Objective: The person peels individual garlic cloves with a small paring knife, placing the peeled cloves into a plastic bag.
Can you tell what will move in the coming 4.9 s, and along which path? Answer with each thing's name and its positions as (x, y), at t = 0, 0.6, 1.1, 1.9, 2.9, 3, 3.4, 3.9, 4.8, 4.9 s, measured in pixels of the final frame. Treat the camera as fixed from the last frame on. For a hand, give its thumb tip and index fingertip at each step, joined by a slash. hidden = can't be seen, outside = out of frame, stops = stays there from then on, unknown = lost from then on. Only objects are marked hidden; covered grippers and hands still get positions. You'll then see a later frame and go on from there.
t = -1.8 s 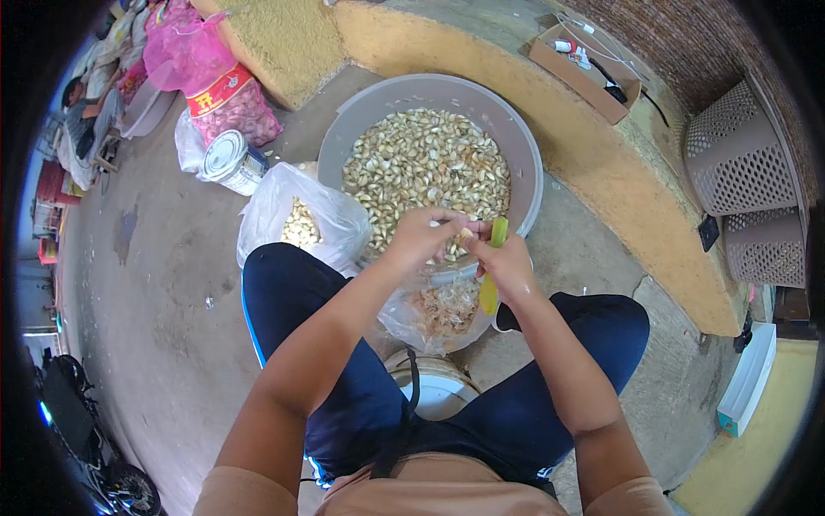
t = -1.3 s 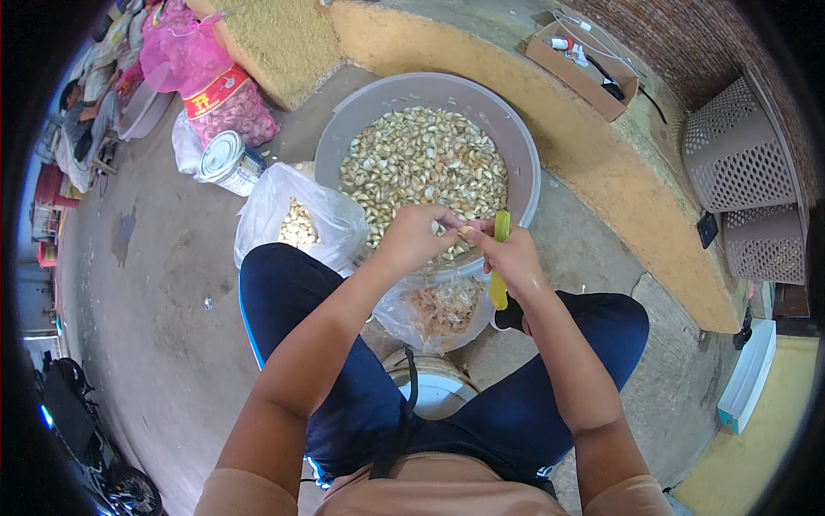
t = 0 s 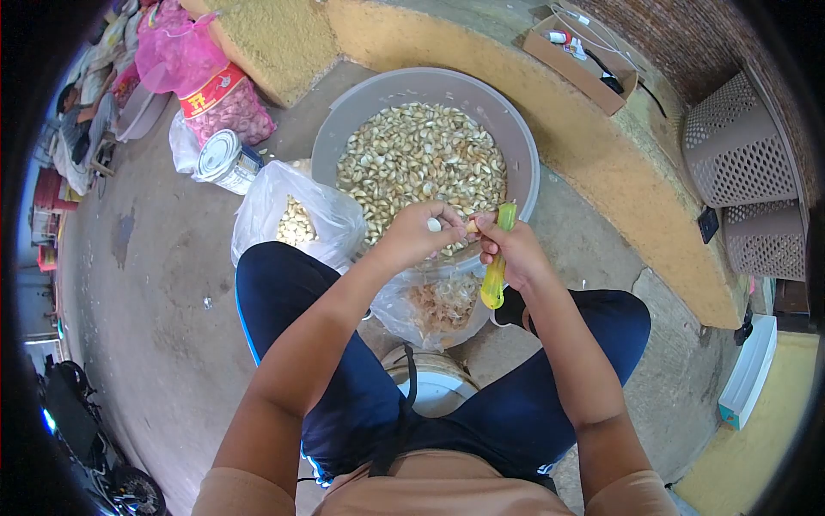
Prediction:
yellow-green utility knife: (498, 257) (494, 259) (498, 259) (480, 268) (498, 259) (498, 260) (491, 263) (497, 260) stops
white peeled garlic clove: (433, 224) (420, 209) (430, 221) hidden (432, 225) (436, 226) (432, 215) (431, 223) stops
left hand: (464, 232)/(456, 231) (440, 214)/(436, 214) (459, 226)/(455, 216) (453, 224)/(451, 220) (457, 234)/(455, 229) (459, 234)/(458, 230) (450, 215)/(447, 210) (456, 231)/(460, 203) (455, 230)/(451, 226) (453, 230)/(449, 226)
right hand: (480, 216)/(474, 221) (472, 226)/(461, 221) (480, 224)/(488, 215) (469, 225)/(470, 216) (470, 227)/(469, 234) (468, 230)/(465, 234) (459, 241)/(455, 221) (464, 238)/(461, 223) (467, 230)/(463, 218) (468, 228)/(468, 218)

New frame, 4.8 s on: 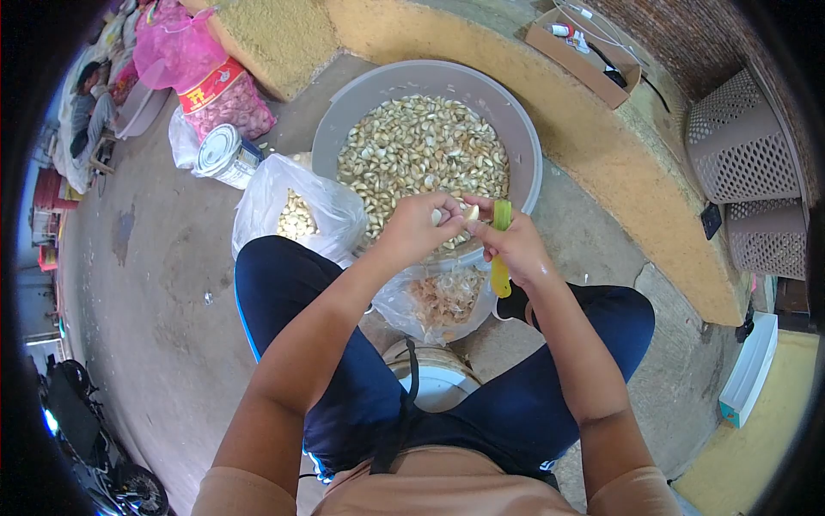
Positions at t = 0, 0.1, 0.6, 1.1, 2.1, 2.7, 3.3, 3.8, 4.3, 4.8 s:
left hand: (458, 222)/(453, 218) (456, 222)/(451, 219) (459, 222)/(452, 215) (455, 219)/(451, 217) (455, 219)/(447, 217) (446, 209)/(448, 216) (460, 213)/(454, 221) (452, 206)/(448, 216) (468, 215)/(462, 219) (454, 204)/(451, 216)

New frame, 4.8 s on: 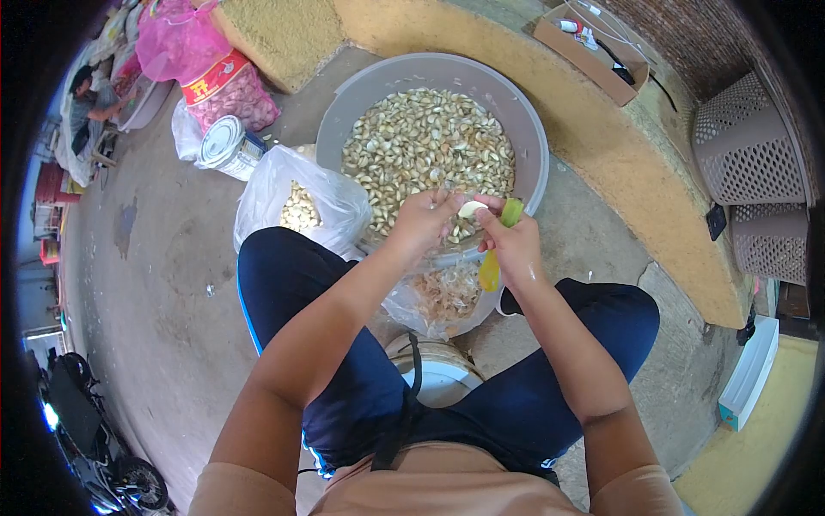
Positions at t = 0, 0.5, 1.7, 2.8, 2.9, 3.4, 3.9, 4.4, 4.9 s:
yellow-green utility knife: (499, 245) (504, 242) (516, 237) (479, 234) (462, 242) (500, 227) (493, 237) (504, 231) (509, 230)
garlic clove: (472, 209) (477, 204) (493, 197) (414, 223) (407, 225) hidden hidden hidden hidden
white peeled garlic clove: (433, 204) (432, 204) hidden hidden hidden (454, 263) (445, 233) (438, 210) (448, 212)
left hand: (461, 198)/(457, 209) (464, 200)/(458, 207) (464, 245)/(460, 239) (446, 316)/(444, 308) (448, 329)/(447, 321) (463, 251)/(470, 242) (464, 210)/(464, 208) (468, 209)/(467, 210) (476, 217)/(471, 220)
right hand: (479, 211)/(475, 201) (485, 208)/(481, 196) (500, 201)/(496, 189) (472, 237)/(478, 233) (430, 227)/(428, 215) (476, 222)/(474, 212) (468, 237)/(478, 213) (480, 225)/(482, 218) (485, 230)/(496, 226)

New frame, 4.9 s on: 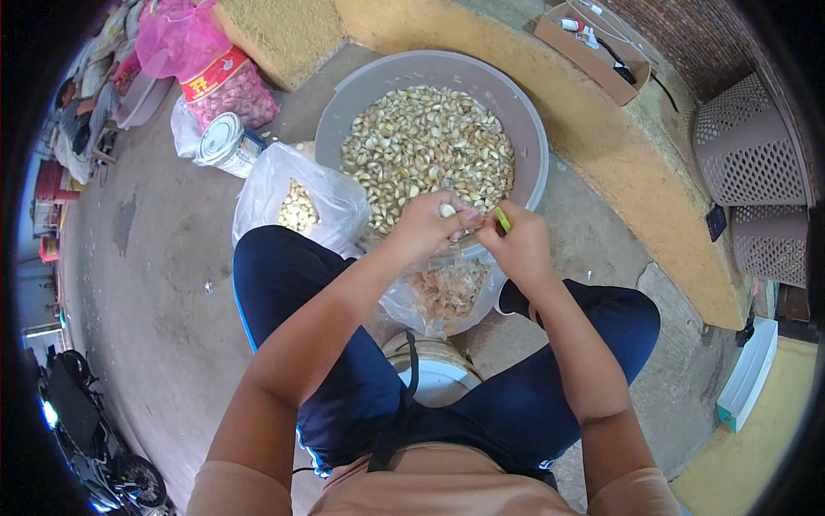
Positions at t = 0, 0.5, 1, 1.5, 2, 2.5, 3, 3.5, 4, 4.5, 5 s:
yellow-green utility knife: (508, 228) (518, 241) (517, 239) (509, 240) (514, 233) (509, 232) (517, 231) (517, 213) (514, 231) (518, 245) (507, 233)
garlic clove: (473, 217) (482, 209) (483, 213) (485, 219) (481, 206) (481, 205) (479, 197) (483, 202) (488, 199) (464, 199) (466, 207)
left hand: (475, 215)/(469, 218) (470, 202)/(468, 209) (478, 214)/(474, 216) (480, 209)/(479, 215) (480, 211)/(477, 204) (478, 201)/(480, 203) (477, 199)/(472, 199) (480, 214)/(480, 206) (483, 210)/(485, 203) (460, 185)/(470, 191) (468, 189)/(467, 212)
right hand: (484, 228)/(495, 224) (488, 215)/(487, 217) (487, 216)/(490, 217) (494, 207)/(491, 210) (488, 207)/(488, 213) (486, 198)/(482, 207) (484, 203)/(484, 199) (491, 200)/(496, 200) (501, 188)/(495, 194) (484, 215)/(495, 222) (491, 214)/(489, 219)

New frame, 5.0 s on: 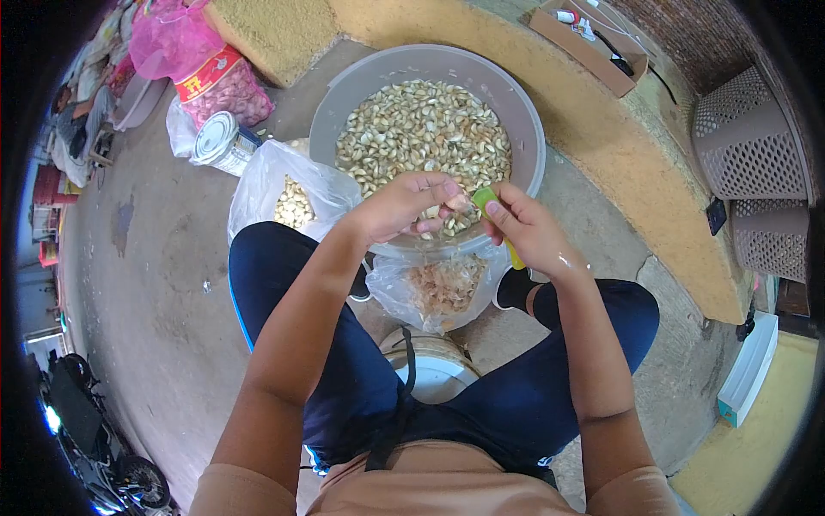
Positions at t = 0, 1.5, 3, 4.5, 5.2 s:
yellow-green utility knife: (500, 227) (491, 208) (496, 214) (501, 203) (502, 202)
garlic clove: (458, 201) (463, 191) (470, 204) (474, 193) (477, 193)
left hand: (459, 183)/(459, 206) (454, 171)/(463, 190) (469, 188)/(472, 205) (475, 205)/(468, 189) (474, 206)/(467, 190)
right hand: (484, 208)/(482, 213) (460, 214)/(494, 209) (468, 215)/(498, 221) (478, 202)/(496, 214) (475, 199)/(498, 207)

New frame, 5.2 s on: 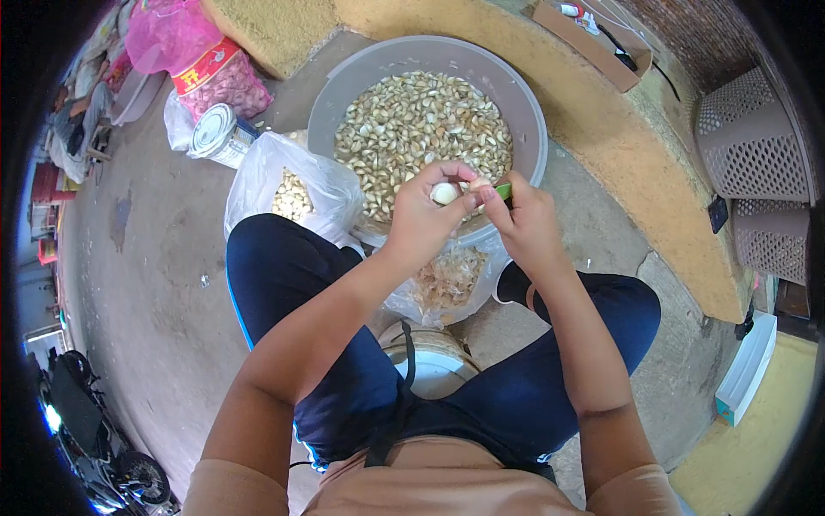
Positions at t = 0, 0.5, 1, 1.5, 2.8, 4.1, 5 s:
yellow-green utility knife: (505, 195) (514, 191) (508, 198) (507, 204) (507, 197) (499, 244) (510, 232)
garlic clove: (480, 186) (468, 171) (478, 182) (481, 189) (472, 178) (485, 187) (482, 188)
left hand: (476, 199)/(470, 182) (470, 180)/(464, 161) (480, 191)/(478, 172) (476, 201)/(481, 186) (473, 192)/(461, 179) (469, 194)/(472, 186) (472, 195)/(474, 182)
right hand: (478, 192)/(501, 200) (485, 191)/(506, 195) (480, 197)/(507, 203) (484, 206)/(507, 207) (484, 196)/(502, 197) (495, 179)/(479, 190) (479, 203)/(479, 202)

